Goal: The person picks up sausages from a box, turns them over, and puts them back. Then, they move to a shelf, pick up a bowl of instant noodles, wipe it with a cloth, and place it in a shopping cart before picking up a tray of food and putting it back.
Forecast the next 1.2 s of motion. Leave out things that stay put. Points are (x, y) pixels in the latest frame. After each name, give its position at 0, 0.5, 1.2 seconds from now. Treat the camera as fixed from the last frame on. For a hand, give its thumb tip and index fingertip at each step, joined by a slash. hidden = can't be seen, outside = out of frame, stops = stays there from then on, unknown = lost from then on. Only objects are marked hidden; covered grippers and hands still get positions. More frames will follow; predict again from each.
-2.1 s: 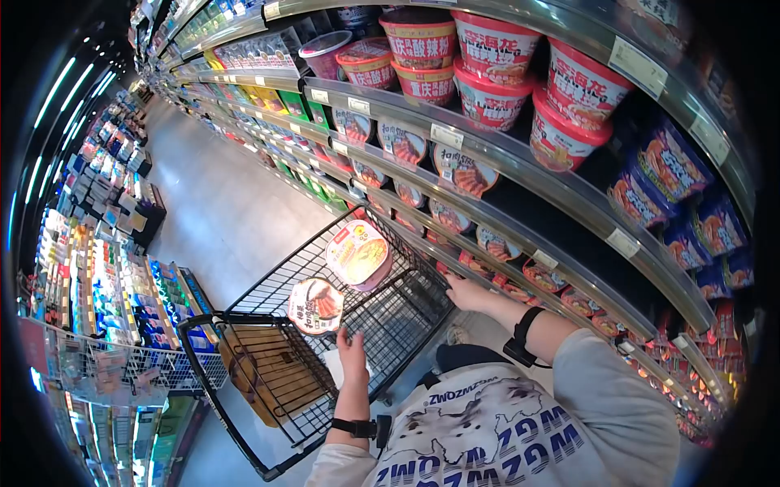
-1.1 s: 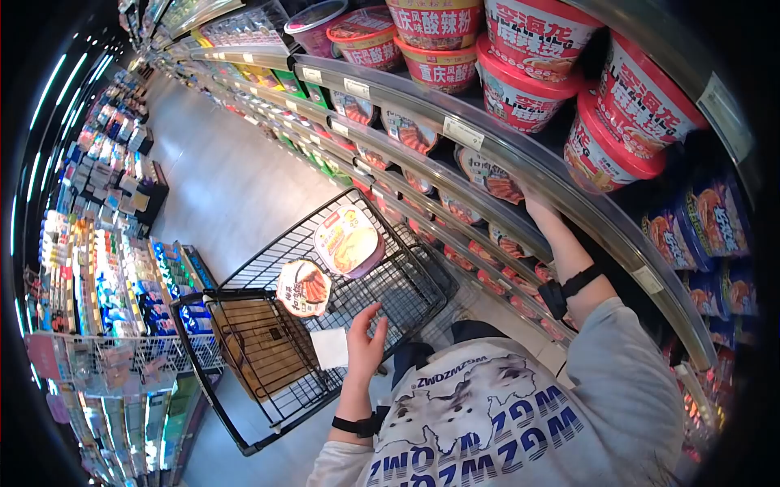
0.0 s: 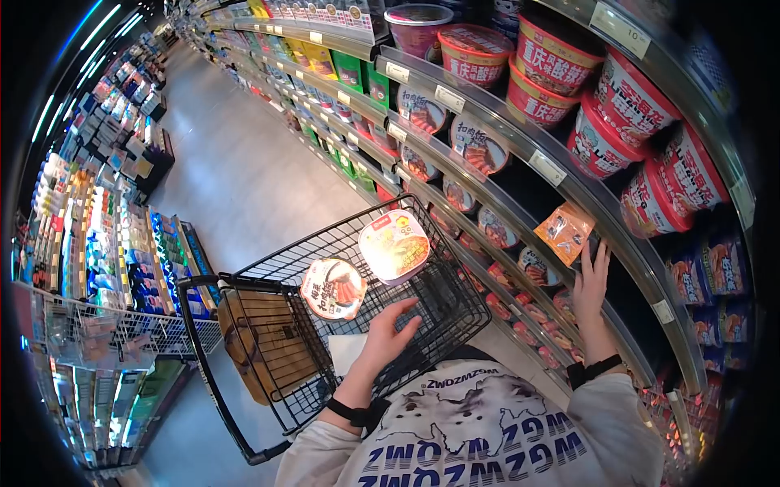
instant meal bowl with orange sleeve: (568, 233) (567, 251) (519, 279)
left hand: (417, 320)/(414, 301) (448, 313)/(447, 292) (494, 322)/(481, 263)
right hand: (584, 273)/(587, 242) (584, 277)/(583, 265) (548, 317)/(561, 277)

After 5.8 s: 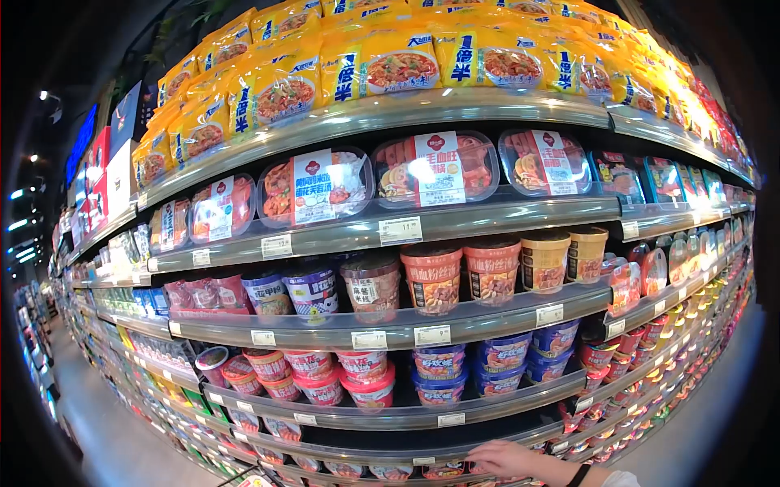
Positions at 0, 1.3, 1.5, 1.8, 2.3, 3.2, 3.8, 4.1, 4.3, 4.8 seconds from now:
hot pot tray with red and white label: (546, 162) (546, 162) (546, 162) (546, 162) (548, 164) (554, 164) (554, 162) (556, 158) (556, 154) (608, 170)
left hand: outside/(380, 482) (394, 285)/(392, 245) (471, 271)/(470, 228) (531, 229)/(519, 180) stops
right hand: (486, 464)/(474, 458) (578, 225)/(573, 213) (600, 195)/(601, 179) (604, 171)/(607, 157) (585, 162)/(586, 166) (584, 155)/(582, 170) (586, 136)/(586, 146) (593, 132)/(594, 136) (594, 129)/(596, 133) (640, 152)/(634, 155)

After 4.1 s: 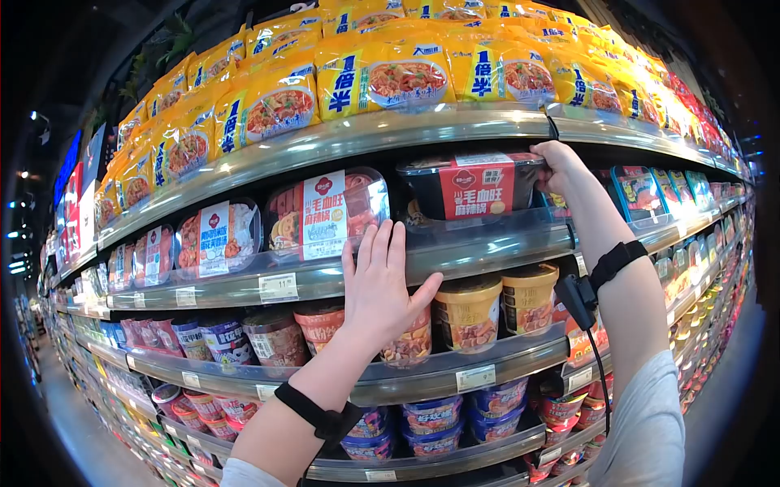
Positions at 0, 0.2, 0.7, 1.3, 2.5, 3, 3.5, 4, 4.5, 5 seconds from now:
hot pot tray with red and white label: (472, 185) (471, 181) (514, 194) (364, 450) outside outside outside outside outside outside
left hand: (429, 273)/(399, 224) (434, 234)/(403, 197) (470, 244)/(439, 206) (276, 467)/(297, 446) outside unknown
right hand: (530, 145)/(531, 149) (532, 141)/(534, 146) (585, 158)/(577, 164) (462, 465)/(474, 413) outside outside outside outside outside outside

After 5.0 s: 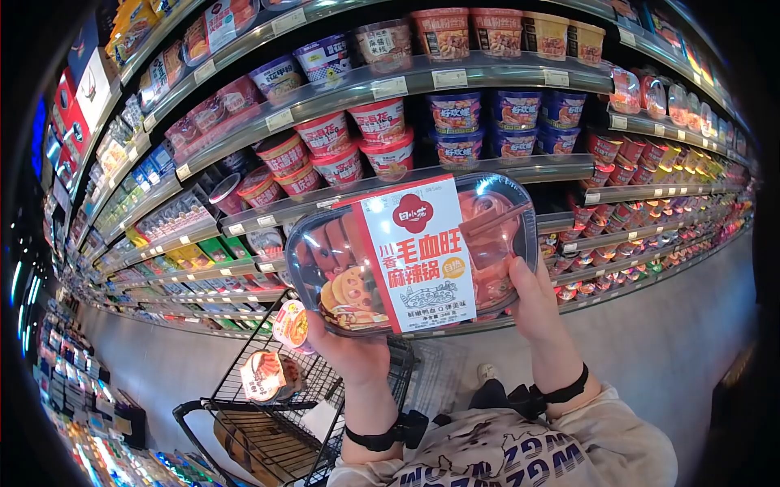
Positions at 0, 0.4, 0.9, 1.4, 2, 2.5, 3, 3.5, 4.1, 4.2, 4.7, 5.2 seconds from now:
hot pot tray with red and white label: (412, 257) (413, 257) (425, 265) (425, 267) (423, 261) (426, 261) (429, 264) (426, 268) (431, 270) (431, 270) (426, 267) (425, 265)
left hand: (303, 311)/(329, 267) (303, 313)/(329, 269) (318, 327)/(348, 280) (323, 319)/(351, 276) (325, 310)/(348, 274) (325, 309)/(348, 271) (329, 310)/(351, 273) (327, 315)/(350, 278) (330, 317)/(355, 279) (330, 315)/(355, 279) (325, 312)/(349, 275) (322, 311)/(348, 274)
right hand: (510, 260)/(499, 227) (516, 254)/(504, 234) (538, 247)/(513, 259) (537, 247)/(514, 258) (524, 253)/(508, 233) (524, 258)/(508, 239) (527, 262)/(509, 241) (529, 258)/(509, 251) (535, 257)/(516, 258) (535, 258)/(515, 257) (531, 253)/(512, 256) (528, 256)/(508, 258)

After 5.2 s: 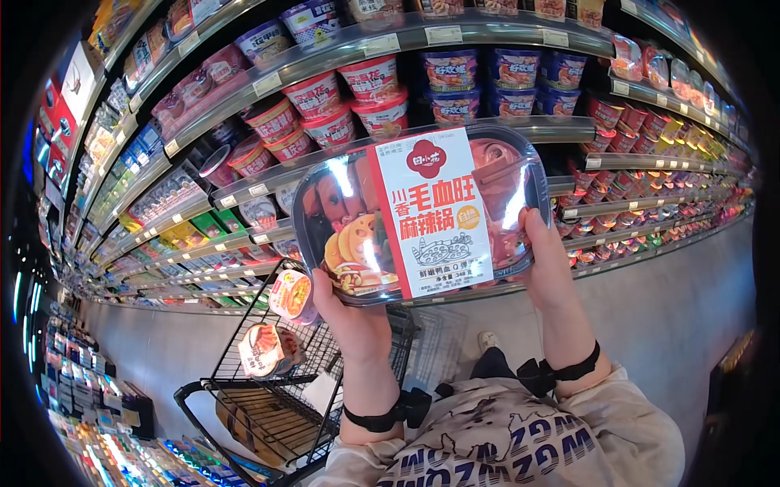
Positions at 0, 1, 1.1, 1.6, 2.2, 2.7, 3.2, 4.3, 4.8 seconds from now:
hot pot tray with red and white label: (422, 214) (437, 218) (438, 218) (440, 235) (449, 248) (453, 248) (445, 245) (420, 218) (428, 219)
left hand: (310, 269)/(337, 229) (332, 295)/(350, 237) (364, 304)/(354, 237) (370, 296)/(362, 249) (351, 282)/(362, 249) (354, 279)/(367, 244) (345, 280)/(359, 248) (333, 263)/(357, 249) (356, 260)/(371, 259)
right hand: (534, 205)/(512, 208) (547, 211)/(519, 200) (549, 210)/(519, 197) (558, 228)/(528, 211) (574, 243)/(539, 213) (572, 245)/(537, 220) (569, 250)/(532, 221) (511, 221)/(498, 198) (525, 207)/(495, 220)

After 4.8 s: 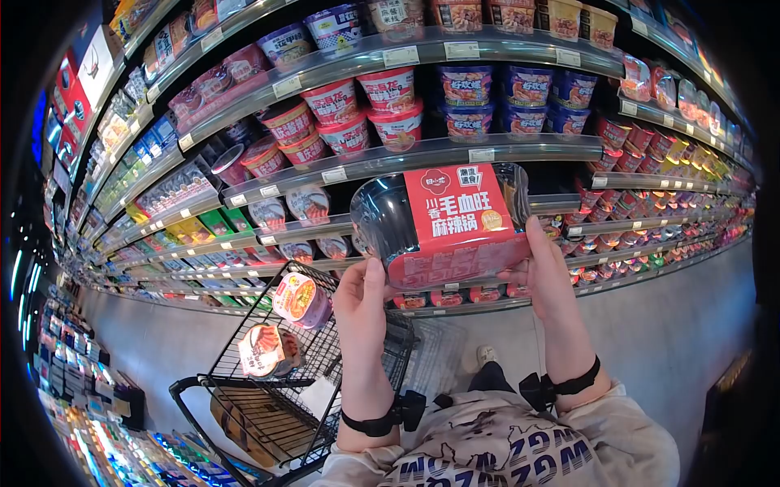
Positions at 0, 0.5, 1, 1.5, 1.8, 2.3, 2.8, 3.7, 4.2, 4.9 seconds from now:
hot pot tray with red and white label: (442, 226) (446, 222) (437, 235) (439, 258) (451, 252) (461, 245) (450, 255) (458, 239) (540, 133) outside
left hand: (372, 263)/(385, 262) (374, 269)/(383, 262) (409, 294)/(358, 252) (415, 311)/(344, 253) (418, 305)/(358, 248) (387, 300)/(359, 246) (333, 285)/(355, 247) (384, 290)/(360, 237) (498, 170)/(451, 135) outside
right hand: (535, 220)/(506, 231) (528, 233)/(515, 215) (535, 237)/(511, 214) (533, 234)/(495, 231) (535, 234)/(501, 225) (552, 242)/(524, 224) (552, 257)/(524, 225) (518, 271)/(520, 230) (585, 172)/(585, 144) (639, 6)/outside

